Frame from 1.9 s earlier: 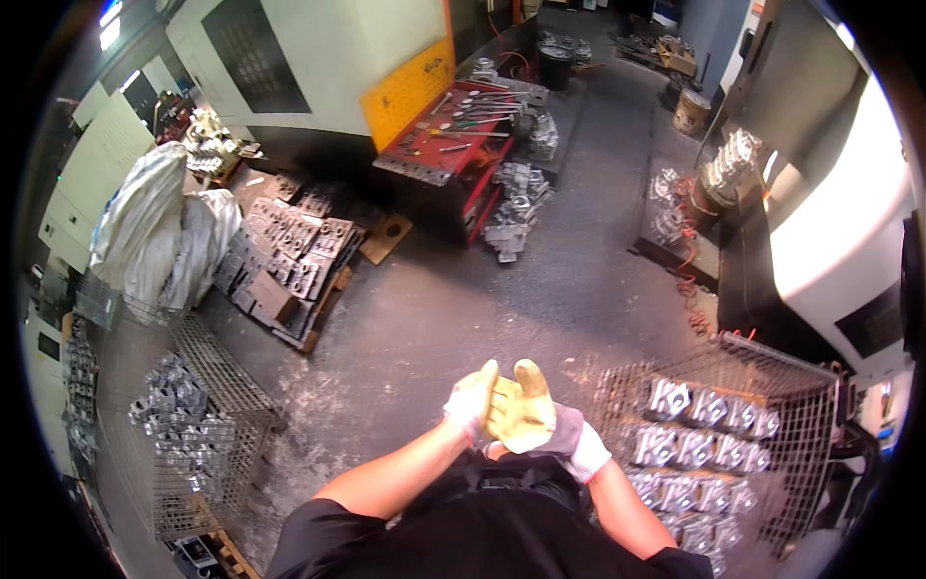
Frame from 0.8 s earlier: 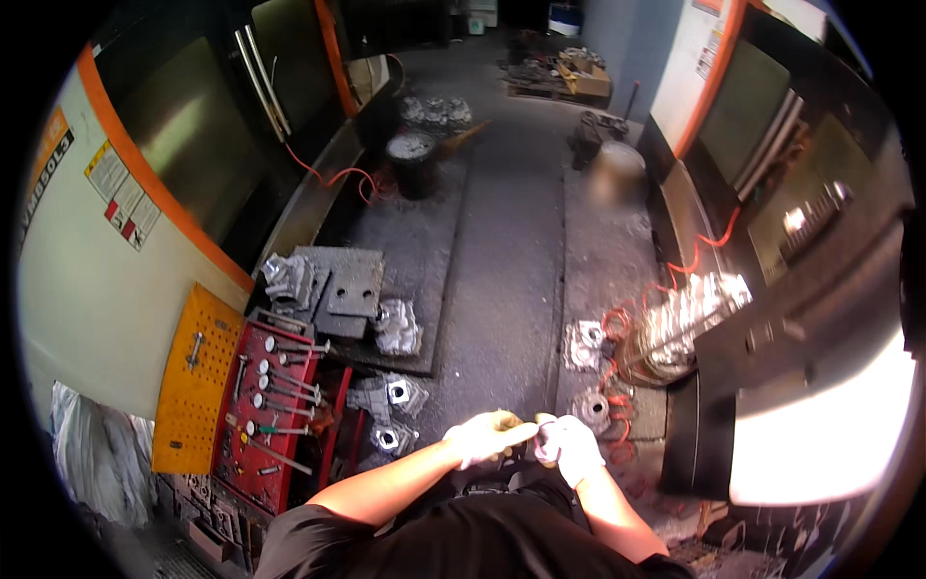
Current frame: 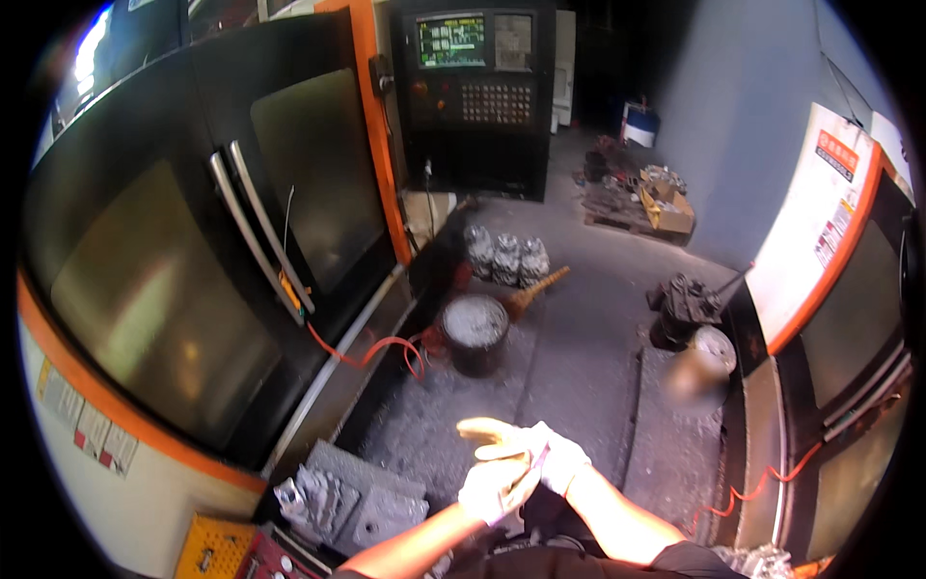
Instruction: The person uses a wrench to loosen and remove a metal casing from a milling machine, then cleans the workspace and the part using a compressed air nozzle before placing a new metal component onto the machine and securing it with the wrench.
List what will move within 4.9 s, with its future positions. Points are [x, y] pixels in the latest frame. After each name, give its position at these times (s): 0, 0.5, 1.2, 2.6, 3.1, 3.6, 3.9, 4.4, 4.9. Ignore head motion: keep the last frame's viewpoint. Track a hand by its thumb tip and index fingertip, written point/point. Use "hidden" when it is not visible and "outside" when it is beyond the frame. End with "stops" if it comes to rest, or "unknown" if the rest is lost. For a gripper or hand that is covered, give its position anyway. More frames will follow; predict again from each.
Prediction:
left-hand sliding machine door: [152, 282] [152, 282] [152, 282] [98, 331] [98, 364] [137, 363] stops
right-hand sliding machine door: [304, 174] [304, 174] [304, 174] [345, 128] [352, 133] stops
steel combination wrench: hidden hidden hidden hidden hidden [392, 158] [411, 211] [418, 218] [283, 291]
left hand: [532, 474]/[527, 471] [439, 251]/[435, 247] [319, 222]/[324, 222] [117, 343]/[128, 354] [99, 392]/[110, 402] [295, 484]/[289, 493] [259, 491]/[261, 508] [282, 343]/[278, 349] [283, 287]/[294, 293]
right hand: [520, 446]/[502, 455] [426, 236]/[388, 243] [299, 200]/[302, 197] [334, 97]/[338, 97] [354, 93]/[361, 94] [408, 162]/[405, 166] [421, 207]/[415, 220] [413, 237]/[414, 237] [299, 290]/[304, 299]

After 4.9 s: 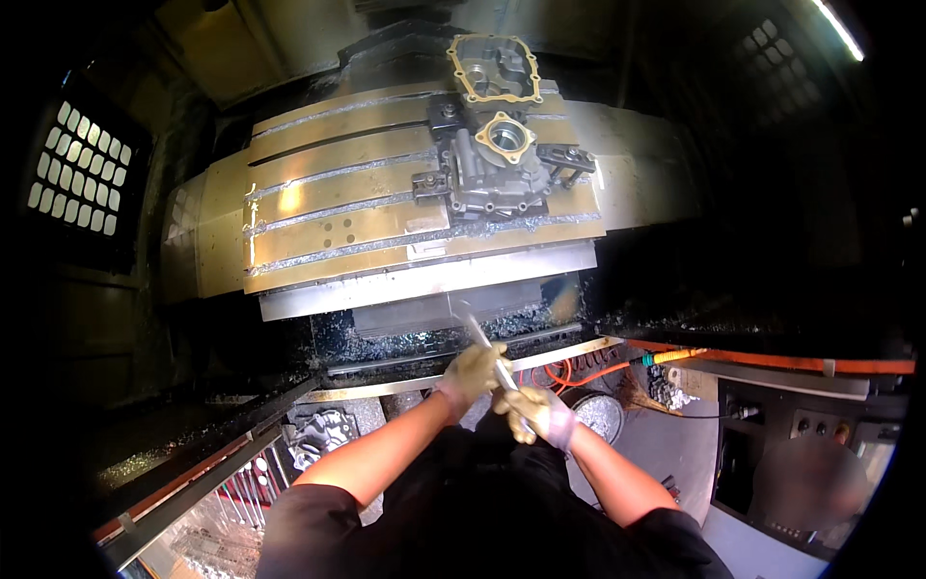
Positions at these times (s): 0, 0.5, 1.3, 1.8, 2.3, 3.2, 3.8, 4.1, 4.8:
steel combination wrench: [492, 359] [367, 261] [394, 197] [453, 232] [460, 248] [540, 188] [591, 202] [624, 194] [568, 125]
left hand: [498, 345]/[504, 352] [374, 258]/[361, 290] [396, 197]/[383, 194] [461, 241]/[480, 259] [441, 230]/[467, 258] [526, 163]/[537, 144] [529, 161]/[539, 141] [541, 163]/[548, 142] [445, 109]/[433, 102]
right hand: [509, 393]/[502, 410] [505, 156]/[518, 116] [486, 144]/[499, 106] [485, 141]/[498, 105] [529, 187]/[549, 163] [515, 185]/[484, 190] [603, 232]/[580, 234] [661, 198]/[658, 205] [610, 128]/[608, 134]

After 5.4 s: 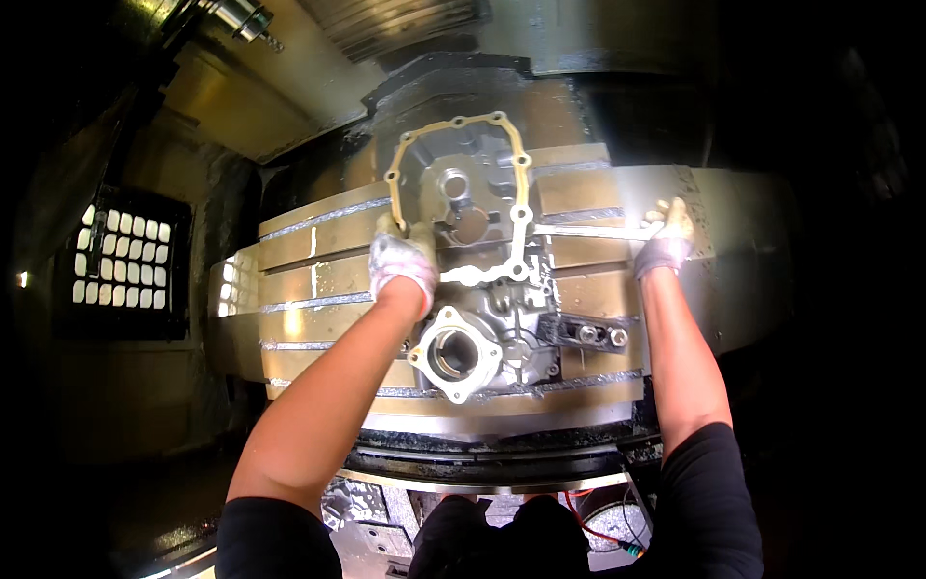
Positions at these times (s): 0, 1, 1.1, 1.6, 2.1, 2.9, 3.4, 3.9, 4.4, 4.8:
steel combination wrench: [593, 232] [518, 160] [500, 184] [325, 310] [372, 234] [388, 297] [354, 337] [343, 340] stops
black strap clamp with long bolt: [590, 334] [590, 334] [590, 334] [590, 334] [590, 334] [590, 334] [590, 334] [568, 325] [578, 351] [578, 351]
left hand: [417, 228]/[403, 223] [428, 219]/[405, 212] [431, 214]/[403, 202] [319, 314]/[313, 309] [355, 229]/[356, 224] [424, 362]/[419, 361] [374, 362]/[363, 355] [417, 341]/[408, 314] [432, 366]/[426, 322] [494, 370]/[515, 323]
right hand: [672, 196]/[657, 205] [546, 165]/[550, 170] [541, 184]/[549, 185] [534, 188]/[558, 192] [530, 197]/[562, 213] [534, 193]/[572, 199] [563, 233]/[599, 223] [583, 323]/[587, 279] [585, 300]/[609, 273] [535, 238]/[538, 216]

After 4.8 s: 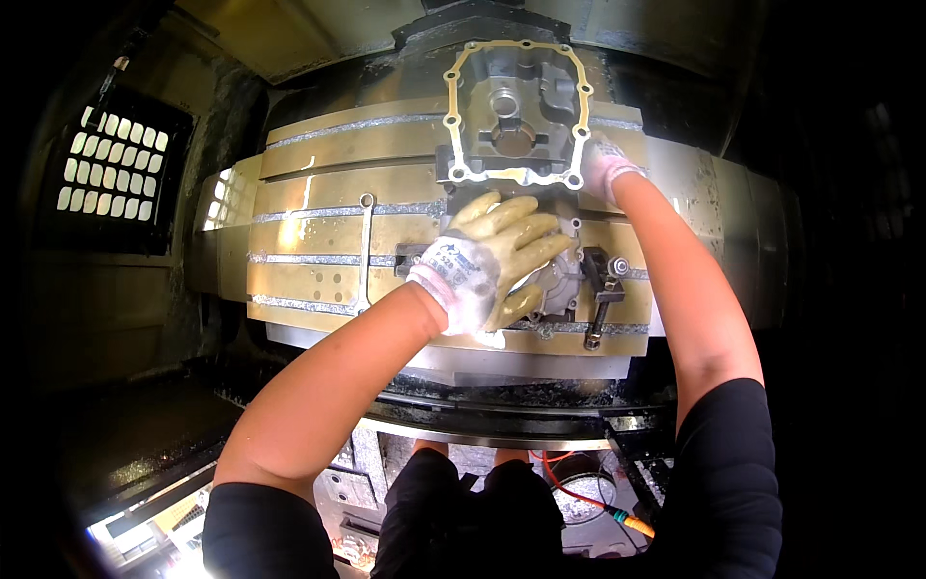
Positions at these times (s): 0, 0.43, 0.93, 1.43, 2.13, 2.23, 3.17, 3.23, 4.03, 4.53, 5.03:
cast aluminium casing: [528, 275] [528, 275] [528, 275] [528, 275] [494, 261] [492, 253] [308, 422] [318, 436] [575, 509] stops
black block clamp: [451, 161] [451, 161] [446, 157] [458, 162] [436, 176] stops
left hand: [530, 287]/[562, 239] [539, 288]/[568, 235] [452, 178]/[430, 133] [438, 202]/[441, 151] [341, 483]/[347, 491] [359, 500]/[359, 504] [363, 423]/[354, 429] [364, 439]/[358, 442] [334, 522]/[325, 511] [322, 536]/[322, 535] [341, 501]/[341, 507]
right hand: [571, 175]/[575, 156] [604, 151]/[610, 117] [534, 126]/[548, 99] [537, 129]/[549, 107] [549, 199]/[577, 208] [545, 209]/[556, 229] [500, 503]/[517, 485] [505, 512]/[518, 495] [569, 501]/[568, 497] [503, 455]/[501, 450] [519, 394]/[534, 389]

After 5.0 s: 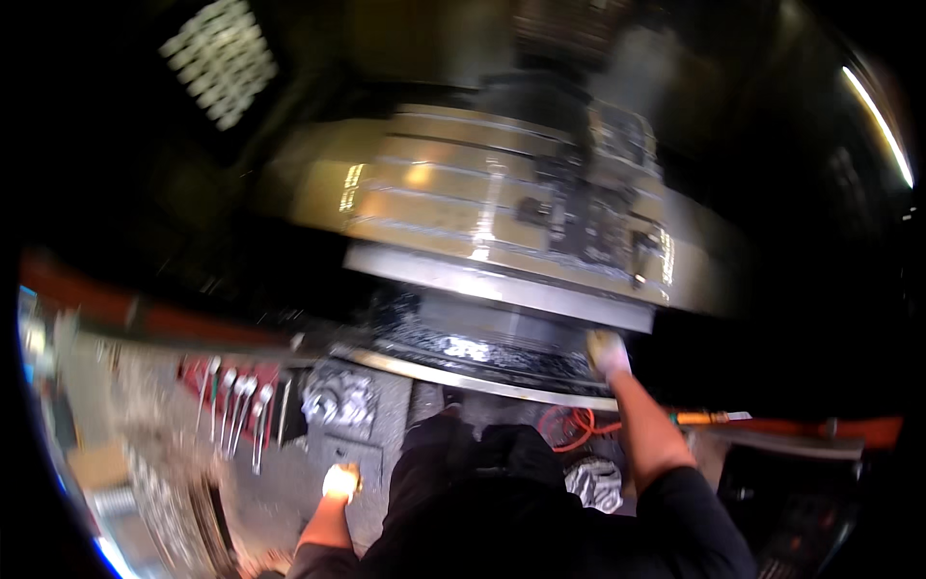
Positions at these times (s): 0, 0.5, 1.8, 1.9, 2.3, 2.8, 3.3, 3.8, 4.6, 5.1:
cast aluminium casing: [622, 140] [637, 156] [714, 344] [717, 351] [690, 367] [571, 366] [537, 352] [533, 360] stops
cast aluminium casing: [339, 397] [339, 397] [339, 397] [339, 397] [339, 397] [339, 397] [339, 397] [339, 397] [432, 424] [479, 460]
left hand: [359, 469]/[355, 479] [354, 482]/[359, 493] [714, 345]/[685, 308] [716, 343]/[688, 308] [640, 341]/[634, 315] [324, 520]/[330, 526] [357, 567]/outside [337, 426]/[341, 438] [391, 475]/[392, 486] [463, 442]/[493, 463]
right hand: [588, 336]/[592, 342] [628, 189]/[635, 175] [648, 452]/[639, 446] [648, 455]/[630, 455] [681, 406]/[657, 390] [577, 392]/[577, 387] [544, 368]/[539, 370] [563, 414]/[567, 409] [411, 439]/[418, 433] [557, 470]/[556, 452]

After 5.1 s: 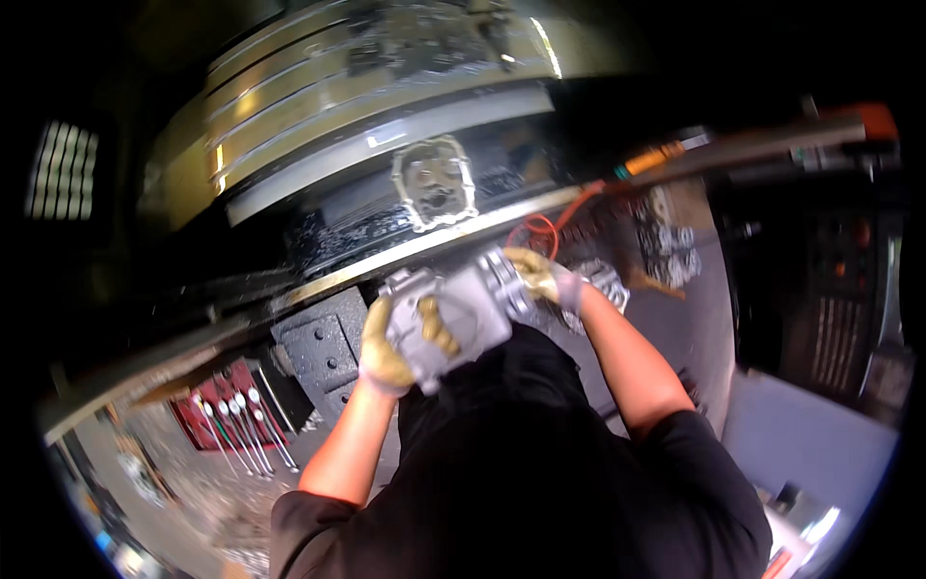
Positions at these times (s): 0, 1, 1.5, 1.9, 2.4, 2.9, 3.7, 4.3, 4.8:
cast aluminium casing: [451, 316] [414, 315] [384, 307] [385, 330] [343, 403] [367, 478] [364, 454] [395, 481] [414, 486]
orange air blow gun with hose: [651, 158] [662, 157] [481, 342] [440, 406] [465, 264] [552, 238] [547, 109] [545, 24] outside
left hand: [383, 297]/[430, 301] [430, 286]/[452, 292] [441, 304]/[448, 298] [419, 336]/[430, 330] [332, 410]/[339, 417] [345, 481]/[354, 476] [338, 476]/[348, 463] [370, 495]/[379, 478] [386, 496]/[394, 477]
right hand: [521, 278]/[513, 262] [603, 159]/[603, 162] [496, 337]/[498, 305] [481, 378]/[470, 330] [465, 247]/[483, 223] [539, 235]/[550, 224] [523, 130]/[518, 148] [519, 52]/[512, 72] outside

